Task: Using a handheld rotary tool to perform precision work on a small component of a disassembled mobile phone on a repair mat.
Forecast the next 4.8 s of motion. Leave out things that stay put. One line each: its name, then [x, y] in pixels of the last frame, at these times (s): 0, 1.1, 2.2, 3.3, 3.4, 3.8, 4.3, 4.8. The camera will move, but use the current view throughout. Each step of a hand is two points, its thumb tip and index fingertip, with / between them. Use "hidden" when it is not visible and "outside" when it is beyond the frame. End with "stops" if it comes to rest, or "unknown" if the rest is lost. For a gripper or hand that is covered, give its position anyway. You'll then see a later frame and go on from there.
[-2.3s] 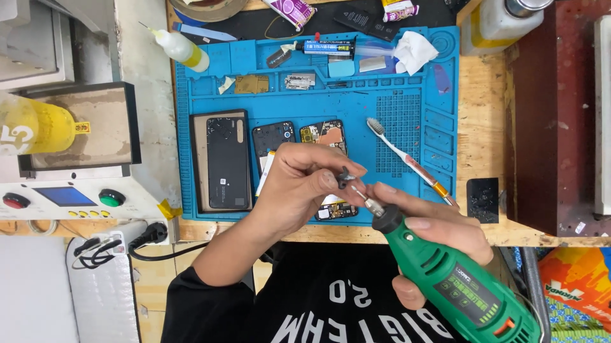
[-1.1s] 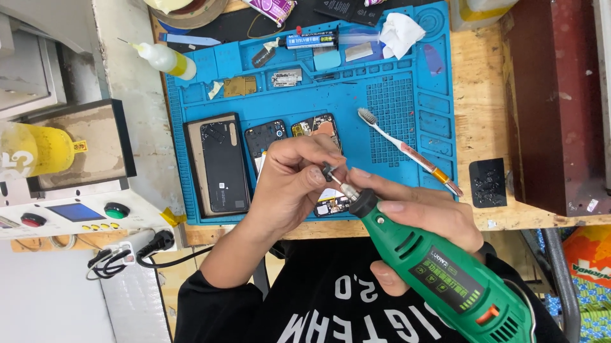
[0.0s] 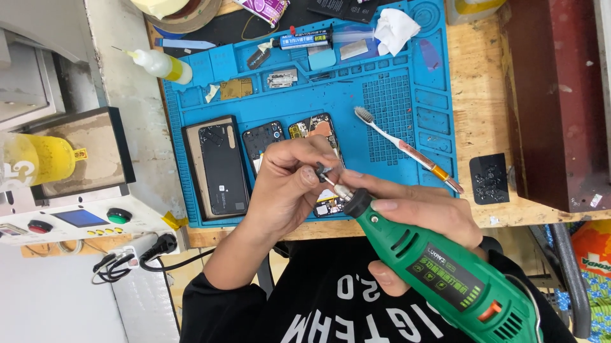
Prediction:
left hand: [314, 174]/[331, 164] [316, 174]/[337, 165] [317, 161]/[335, 157] [318, 176]/[325, 156] [324, 179]/[326, 156] [325, 185]/[326, 159] [323, 189]/[321, 162] [325, 193]/[323, 166]
right hand: [358, 267]/[380, 204] [372, 267]/[386, 201] [366, 261]/[382, 191] [378, 268]/[390, 202] [371, 281]/[386, 209] [368, 275]/[388, 211] [365, 276]/[385, 216] [367, 277]/[389, 221]

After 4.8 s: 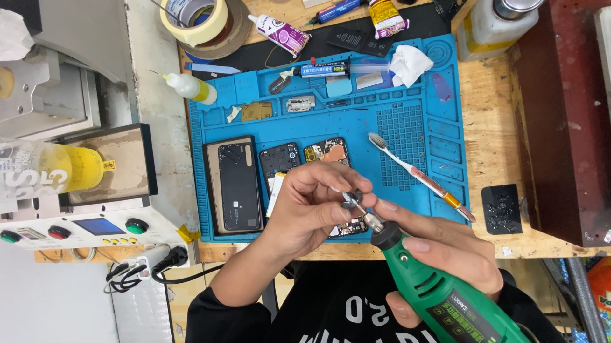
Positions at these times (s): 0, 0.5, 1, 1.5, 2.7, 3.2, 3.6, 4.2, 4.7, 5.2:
green rotary tool: [448, 303] [448, 305] [496, 301] [477, 300] [444, 303] [444, 303] [462, 303] [464, 303] [451, 303] [453, 302]
small dark phone component: [352, 199] [355, 204] [339, 186] [338, 205] [334, 223] [335, 222] [337, 224] [339, 222] stops
left hand: [346, 215]/[345, 189] [350, 219]/[349, 194] [329, 191]/[340, 174] [330, 225]/[336, 193] [333, 230]/[332, 209] [336, 229]/[332, 209] [338, 233]/[332, 211] [340, 230]/[334, 206] stops
right hand: [386, 299]/[409, 245] [390, 302]/[412, 244] [463, 246]/[404, 203] [417, 316]/[449, 239] [387, 317]/[414, 249] [390, 317]/[413, 249] [391, 299]/[402, 216] [412, 283]/[396, 211] [389, 307]/[420, 246] [390, 303]/[420, 243]

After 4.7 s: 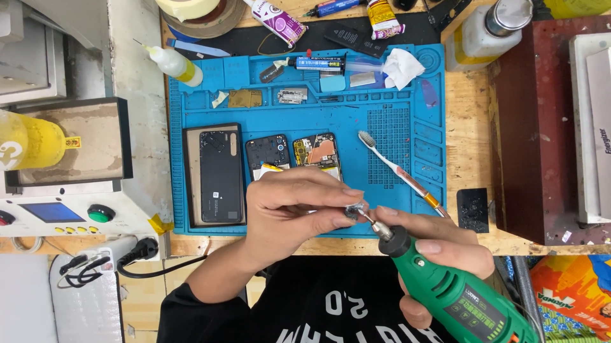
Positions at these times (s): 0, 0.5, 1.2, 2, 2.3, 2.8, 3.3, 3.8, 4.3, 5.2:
green rotary tool: [454, 294] [456, 293] [451, 293] [455, 299] [455, 298] [464, 300] [462, 301] [450, 297] [469, 293] [456, 289]
right hand: [390, 299]/[427, 240] [390, 296]/[428, 237] [381, 290]/[407, 224] [398, 311]/[419, 248] [396, 314]/[420, 250] [416, 315]/[448, 256] [415, 320]/[437, 255] [403, 311]/[423, 248] [409, 319]/[446, 252] [388, 297]/[401, 217]

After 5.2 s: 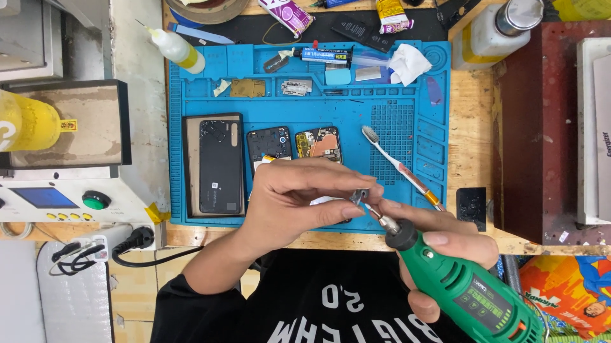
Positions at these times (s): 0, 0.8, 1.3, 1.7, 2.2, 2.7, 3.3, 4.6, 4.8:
right hand: [391, 291]/[407, 212] [391, 276]/[403, 202] [382, 281]/[423, 223] [382, 284]/[426, 226] [392, 294]/[428, 232] [397, 301]/[429, 232] [406, 306]/[428, 235] [401, 302]/[426, 233] [396, 295]/[421, 228]

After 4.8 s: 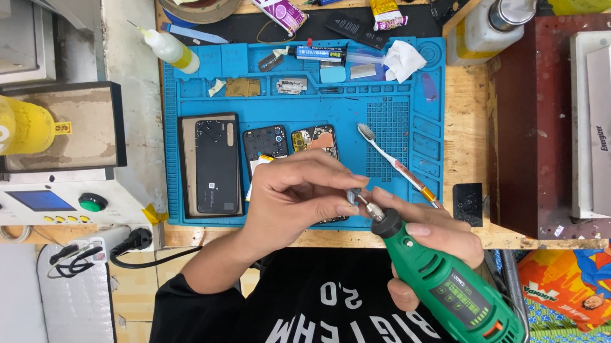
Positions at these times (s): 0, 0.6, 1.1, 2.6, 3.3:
right hand: [388, 292]/[410, 225] [380, 280]/[404, 222] [388, 280]/[413, 221] [390, 286]/[416, 222] [400, 294]/[419, 225]

